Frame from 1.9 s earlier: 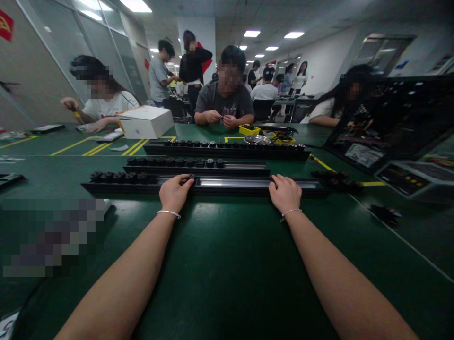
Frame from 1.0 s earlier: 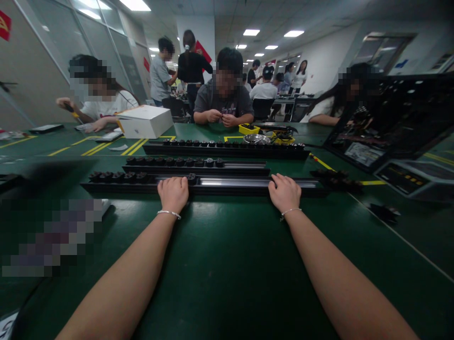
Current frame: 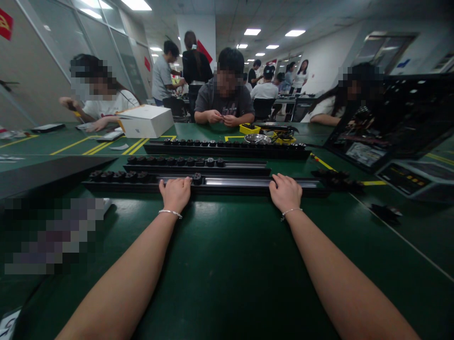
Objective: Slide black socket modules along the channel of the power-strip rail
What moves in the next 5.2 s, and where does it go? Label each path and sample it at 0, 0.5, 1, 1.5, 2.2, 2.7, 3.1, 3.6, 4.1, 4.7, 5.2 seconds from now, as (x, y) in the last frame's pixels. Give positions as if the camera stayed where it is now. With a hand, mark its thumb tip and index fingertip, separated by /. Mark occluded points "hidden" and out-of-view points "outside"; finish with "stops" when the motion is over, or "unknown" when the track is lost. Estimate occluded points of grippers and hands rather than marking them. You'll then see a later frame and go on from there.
black socket module: (197, 178) (198, 178) (198, 178) (200, 178) (202, 179) (204, 178) (205, 178) (205, 178) (208, 178) stops
left hand: (188, 178)/(191, 182) (189, 179)/(192, 182) (189, 179)/(192, 182) (190, 179)/(194, 182) (192, 181)/(196, 181) (193, 180)/(198, 181) (194, 181)/(198, 181) (195, 181)/(199, 181) (198, 183)/(202, 181) stops

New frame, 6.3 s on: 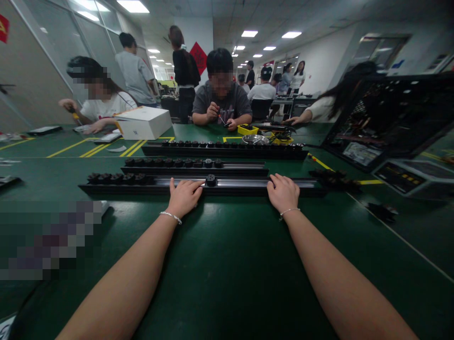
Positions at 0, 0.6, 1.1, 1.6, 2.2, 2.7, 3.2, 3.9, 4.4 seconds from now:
black socket module: (211, 180) (211, 180) (212, 180) (213, 180) (215, 180) (216, 180) (218, 180) stops
right hand: (271, 182)/(270, 176) (271, 182)/(270, 176) (270, 181)/(269, 176) (243, 189)/(240, 181) (225, 195)/(219, 186) (226, 195)/(221, 186) (228, 196)/(222, 186) stops

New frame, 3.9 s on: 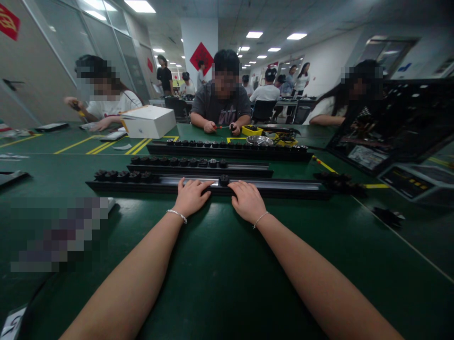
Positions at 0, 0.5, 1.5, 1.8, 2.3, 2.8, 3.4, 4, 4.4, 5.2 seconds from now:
black socket module: (224, 179) (225, 179) (229, 180) (229, 180) (231, 180) (232, 180) (235, 180) (237, 180) stops
right hand: (234, 196)/(228, 186) (235, 196)/(229, 186) (238, 195)/(233, 186) (238, 195)/(233, 186) (240, 194)/(235, 186) (240, 195)/(235, 187) (243, 194)/(238, 187) (245, 194)/(240, 186) (247, 193)/(242, 186) (250, 193)/(245, 187)

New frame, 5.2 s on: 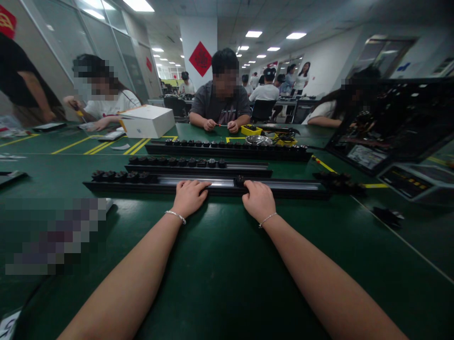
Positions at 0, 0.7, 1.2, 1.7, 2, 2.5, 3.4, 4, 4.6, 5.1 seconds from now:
black socket module: (239, 180) (240, 180) (242, 180) (244, 180) (245, 181) (246, 181) (249, 181) (251, 180) stops
right hand: (248, 193)/(244, 187) (249, 193)/(244, 187) (250, 192)/(245, 187) (252, 191)/(248, 188) (250, 188)/(250, 185) (244, 182)/(247, 177) (246, 182)/(248, 178) stops

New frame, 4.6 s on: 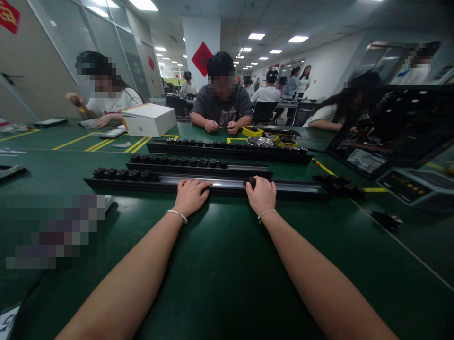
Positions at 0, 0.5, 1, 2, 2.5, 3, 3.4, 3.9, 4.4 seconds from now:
black socket module: (253, 182) (253, 182) (255, 182) (256, 182) (260, 182) (261, 182) (264, 182) (267, 183) (268, 183)
right hand: (249, 182)/(252, 178) (250, 183)/(253, 178) (252, 183)/(254, 179) (253, 183)/(254, 181) (257, 182)/(258, 181) (258, 182)/(259, 181) (260, 183)/(262, 181) (264, 183)/(266, 180) (264, 183)/(266, 181)

